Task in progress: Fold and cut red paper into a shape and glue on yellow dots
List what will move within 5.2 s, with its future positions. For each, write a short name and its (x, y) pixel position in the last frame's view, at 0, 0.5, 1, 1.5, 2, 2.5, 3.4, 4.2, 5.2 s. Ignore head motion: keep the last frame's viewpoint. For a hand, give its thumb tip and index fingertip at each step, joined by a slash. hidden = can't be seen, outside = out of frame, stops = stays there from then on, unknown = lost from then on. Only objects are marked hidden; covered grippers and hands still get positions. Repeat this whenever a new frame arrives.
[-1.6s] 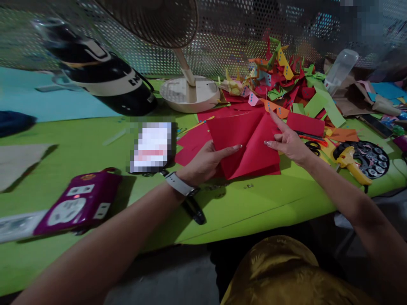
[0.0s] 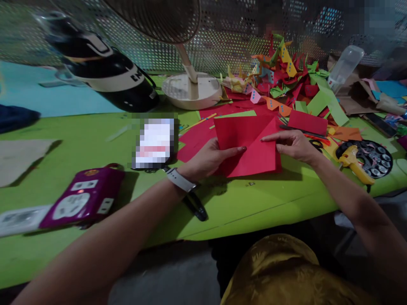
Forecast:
left hand: (249, 149)/(245, 144) (247, 162)/(250, 161) (242, 150)/(239, 134) (243, 157)/(241, 144) (246, 159)/(249, 161) (238, 159)/(233, 165) (267, 201)/(262, 159) (264, 199)/(260, 156) (263, 195)/(260, 155)
right hand: (271, 149)/(261, 143) (269, 141)/(268, 131) (276, 130)/(275, 116) (265, 156)/(259, 158) (262, 160)/(260, 161) (261, 157)/(265, 157) (262, 156)/(266, 157) (267, 156)/(269, 158) (275, 154)/(279, 157)

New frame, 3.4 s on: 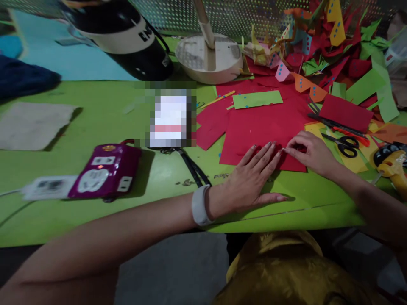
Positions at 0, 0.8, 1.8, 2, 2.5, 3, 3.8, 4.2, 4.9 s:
left hand: (285, 203)/(284, 154) (282, 199)/(283, 151) (281, 195)/(285, 151) (281, 196)/(285, 150) (283, 195)/(281, 151) (282, 195)/(282, 151) (282, 194)/(280, 152) (278, 193)/(279, 150) (262, 192)/(260, 149)
right hand: (284, 150)/(288, 152) (289, 150)/(291, 152) (297, 148)/(302, 152) (298, 148)/(302, 152) (301, 148)/(306, 152) (311, 136)/(309, 132) (280, 181)/(279, 149) (287, 180)/(287, 149) (301, 177)/(300, 149)

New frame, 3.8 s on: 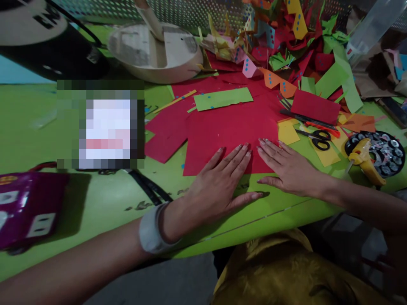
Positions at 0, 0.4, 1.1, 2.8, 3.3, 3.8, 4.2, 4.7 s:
large creased red paper sheet: (248, 141) (248, 141) (241, 145) (240, 147) (245, 149) (242, 148) (243, 146) (247, 149)
left hand: (260, 198)/(255, 153) (255, 197)/(253, 151) (238, 200)/(232, 153) (233, 163)/(234, 152) (227, 159)/(235, 157) (229, 155)/(233, 155) (225, 158)/(238, 150) (245, 174)/(246, 152)
right hand: (257, 183)/(255, 149) (265, 182)/(263, 148) (279, 176)/(277, 147) (267, 152)/(262, 152) (265, 152)/(262, 151) (264, 149)/(258, 149) (262, 147)/(258, 149) (259, 160)/(253, 148)

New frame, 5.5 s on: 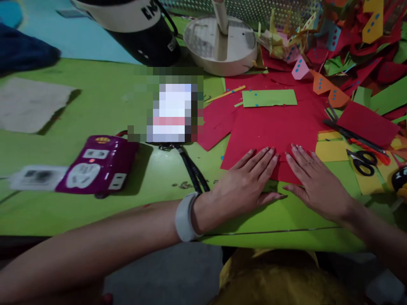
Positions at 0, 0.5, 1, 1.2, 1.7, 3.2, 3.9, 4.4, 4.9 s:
large creased red paper sheet: (280, 154) (280, 154) (282, 155) (286, 156) (288, 157) (284, 153) (276, 155) (283, 154) (278, 155)
left hand: (281, 196)/(279, 158) (282, 198)/(278, 155) (281, 199)/(278, 157) (281, 198)/(279, 156) (285, 204)/(281, 156) (283, 202)/(278, 154) (246, 169)/(237, 150) (289, 168)/(270, 174) (263, 167)/(244, 168)
right hand: (284, 188)/(284, 155) (283, 187)/(283, 156) (281, 191)/(284, 154) (290, 195)/(296, 157) (310, 157)/(311, 157) (288, 160)/(303, 165) (287, 159)/(305, 170) (288, 158)/(300, 166) (289, 159)/(304, 167)

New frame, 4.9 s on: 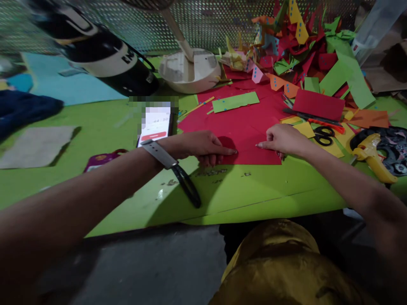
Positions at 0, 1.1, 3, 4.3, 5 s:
large creased red paper sheet: (247, 144) (245, 111) (251, 137) (246, 131) (246, 132)
left hand: (237, 157)/(219, 161) (247, 116)/(248, 125) unknown
right hand: (258, 146)/(272, 150) (257, 124)/(268, 129) (254, 139)/(255, 135) (248, 135)/(256, 127) (249, 134)/(256, 128)

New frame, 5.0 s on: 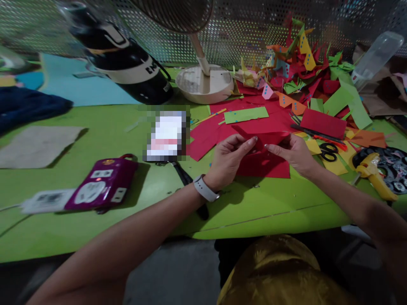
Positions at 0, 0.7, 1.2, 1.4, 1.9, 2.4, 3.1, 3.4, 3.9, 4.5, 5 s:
left hand: (258, 140)/(252, 145) (258, 141)/(253, 146) (259, 140)/(250, 148) (258, 140)/(249, 147) (258, 139)/(249, 145) (264, 148)/(257, 149) (270, 157)/(267, 160) (271, 157)/(268, 159) (267, 152)/(263, 158) stops
right hand: (264, 148)/(268, 142) (265, 145)/(270, 142) (265, 146)/(270, 145) (265, 143)/(269, 147) (268, 140)/(273, 145) (265, 142)/(273, 148) (265, 145)/(274, 151) (265, 144)/(273, 149) (280, 122)/(281, 135) (265, 146)/(273, 147) (266, 142)/(272, 145)

